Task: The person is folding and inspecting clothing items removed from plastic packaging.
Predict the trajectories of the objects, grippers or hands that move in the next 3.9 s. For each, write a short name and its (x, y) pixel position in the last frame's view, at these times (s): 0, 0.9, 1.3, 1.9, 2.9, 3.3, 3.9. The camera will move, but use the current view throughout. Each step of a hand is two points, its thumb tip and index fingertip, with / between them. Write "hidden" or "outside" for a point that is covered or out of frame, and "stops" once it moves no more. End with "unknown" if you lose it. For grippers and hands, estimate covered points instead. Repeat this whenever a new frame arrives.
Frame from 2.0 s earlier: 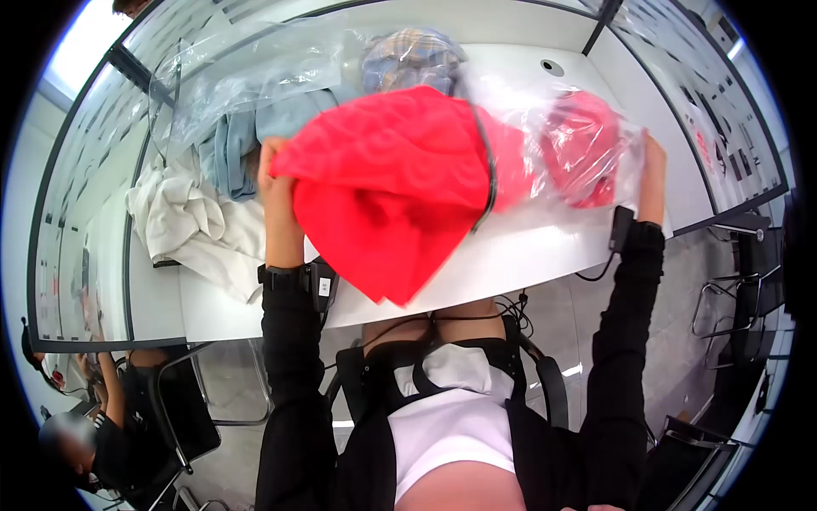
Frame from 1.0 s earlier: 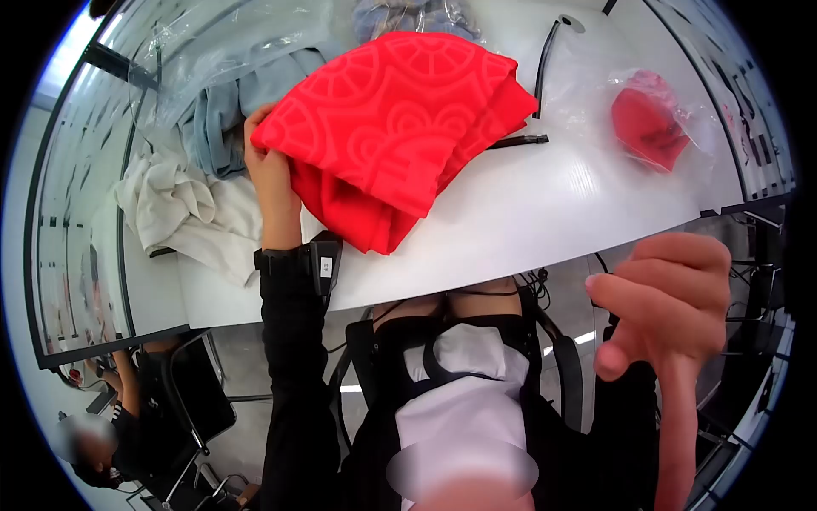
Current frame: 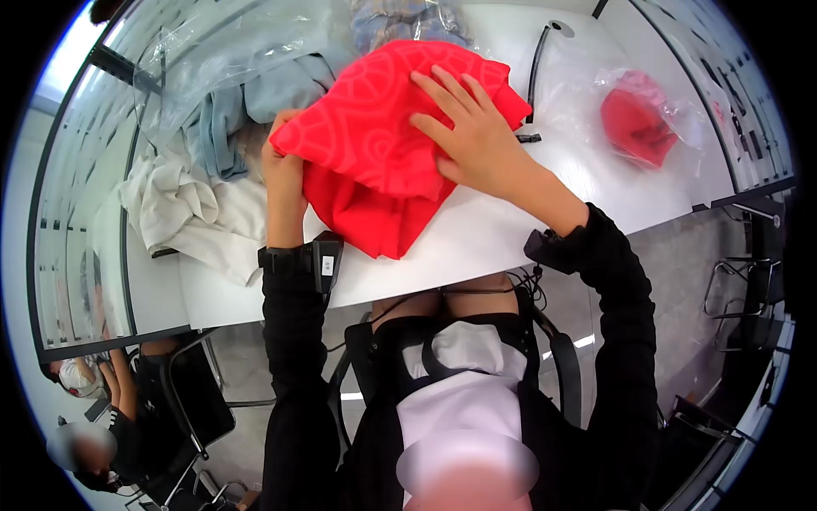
red patterned pillowcase: (389, 141) (447, 171) (437, 180) (454, 193) (462, 175) (458, 176) (454, 189)
left hand: (309, 133)/(307, 116) (425, 218)/(388, 147) (484, 262)/(437, 164) (423, 192)/(440, 154) (278, 121)/(275, 110) (320, 187)/(319, 158) (318, 215)/(307, 189)
right hand: (444, 144)/(417, 115) (526, 17)/(509, 16) (473, 207)/(447, 111) (485, 227)/(503, 125) (591, 84)/(601, 74) (521, 164)/(521, 103) (562, 136)/(557, 117)

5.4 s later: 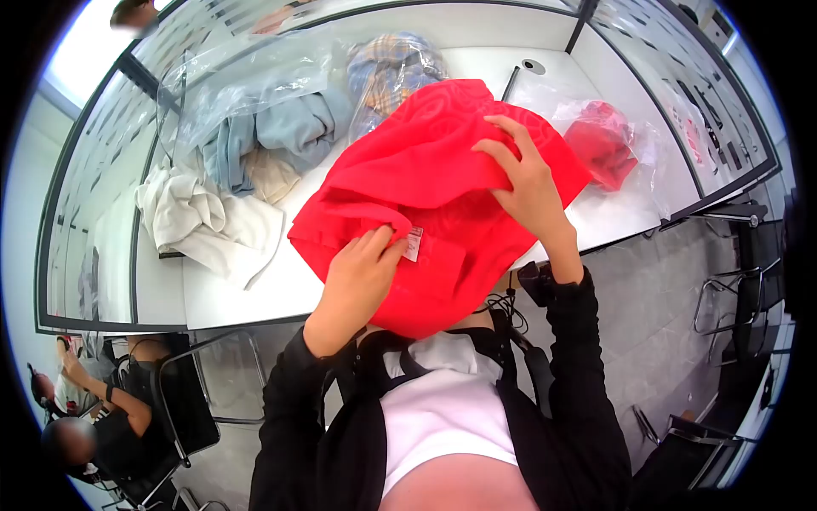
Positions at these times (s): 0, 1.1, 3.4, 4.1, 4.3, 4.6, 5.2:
red patterned pillowcase: (428, 204) (437, 194) hidden (410, 156) stops
left hand: (388, 260)/(402, 240) (302, 204)/(291, 192) unknown
right hand: (496, 182)/(483, 145) (603, 92)/(582, 74) unknown

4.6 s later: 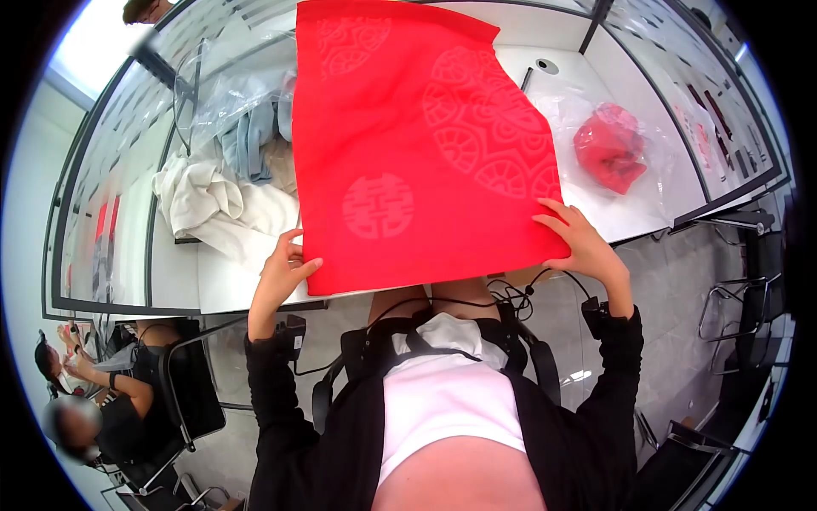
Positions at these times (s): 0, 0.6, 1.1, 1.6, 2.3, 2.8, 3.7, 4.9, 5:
clear zip bag with red cloth inside: (603, 146) (603, 146) (603, 146) (603, 146) (603, 146) (603, 146) (609, 128) stops
left hand: (317, 261)/(302, 232) (343, 290)/(333, 231) (323, 268)/(321, 229) (329, 272)/(330, 249) (330, 267)/(332, 253) (351, 289)/(335, 251) (318, 293)/(329, 279) (331, 298)/(342, 280) (331, 297)/(340, 280)
right hand: (548, 261)/(541, 220) (580, 236)/(564, 213) (577, 226)/(565, 204) (581, 239)/(572, 215) (584, 241)/(577, 227) (570, 254)/(572, 234) (591, 152)/(586, 127) (567, 272)/(549, 243) (566, 272)/(550, 244)

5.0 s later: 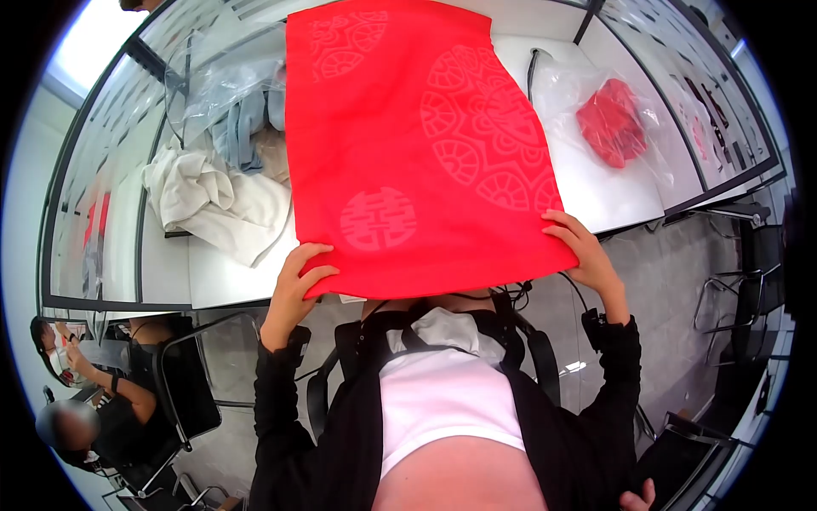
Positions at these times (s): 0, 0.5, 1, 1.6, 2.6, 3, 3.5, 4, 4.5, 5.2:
red patterned pillowcase: (416, 153) (417, 152) (414, 152) (408, 153) (408, 175) (410, 156) (413, 163) (413, 164) (416, 175) (419, 185)
left hand: (324, 287)/(334, 269) (329, 286)/(334, 267) (322, 279)/(332, 260) (300, 263)/(298, 259) (228, 173)/(224, 159) (293, 97)/(286, 94) (291, 195)/(275, 173) (295, 243)/(285, 221) (297, 258)/(290, 245) (301, 241)/(279, 219)
right hand: (564, 260)/(548, 230) (561, 255)/(551, 226) (557, 253)/(553, 223) (557, 256)/(560, 237) (597, 140)/(586, 137) (535, 93)/(533, 93) (551, 166)/(555, 163) (552, 211)/(557, 209) (554, 225)/(568, 229) (549, 217)/(563, 194)

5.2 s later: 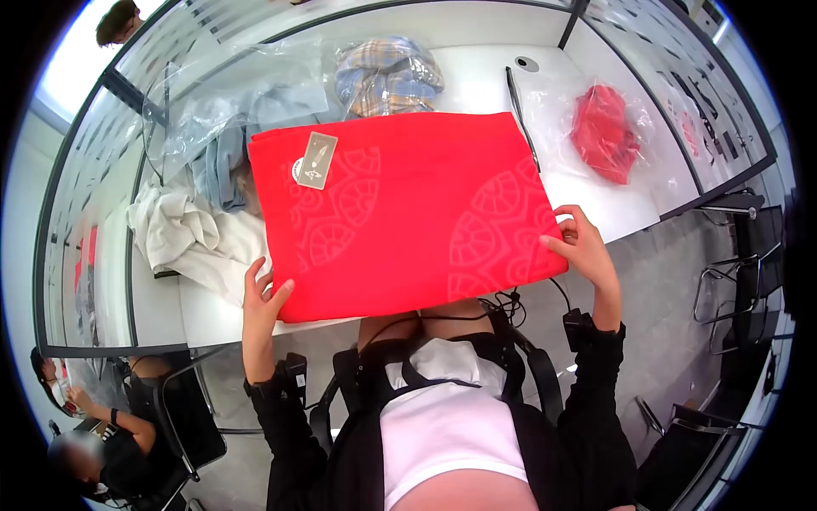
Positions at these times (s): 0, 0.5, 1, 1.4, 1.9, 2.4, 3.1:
red patterned pillowcase: (406, 215) (405, 215) (405, 215) (405, 215) (406, 214) (403, 214) (429, 214)
left hand: (289, 282)/(266, 258) (293, 260)/(293, 247) (291, 244)/(296, 236) (284, 242)/(288, 229) (281, 236)/(289, 227) (288, 240)/(293, 233) (399, 268)/(395, 203)
right hand: (543, 240)/(556, 213) (531, 221)/(528, 194) (523, 206)/(515, 180) (527, 207)/(517, 179) (526, 210)/(522, 183) (527, 206)/(527, 182) (372, 179)/(384, 176)

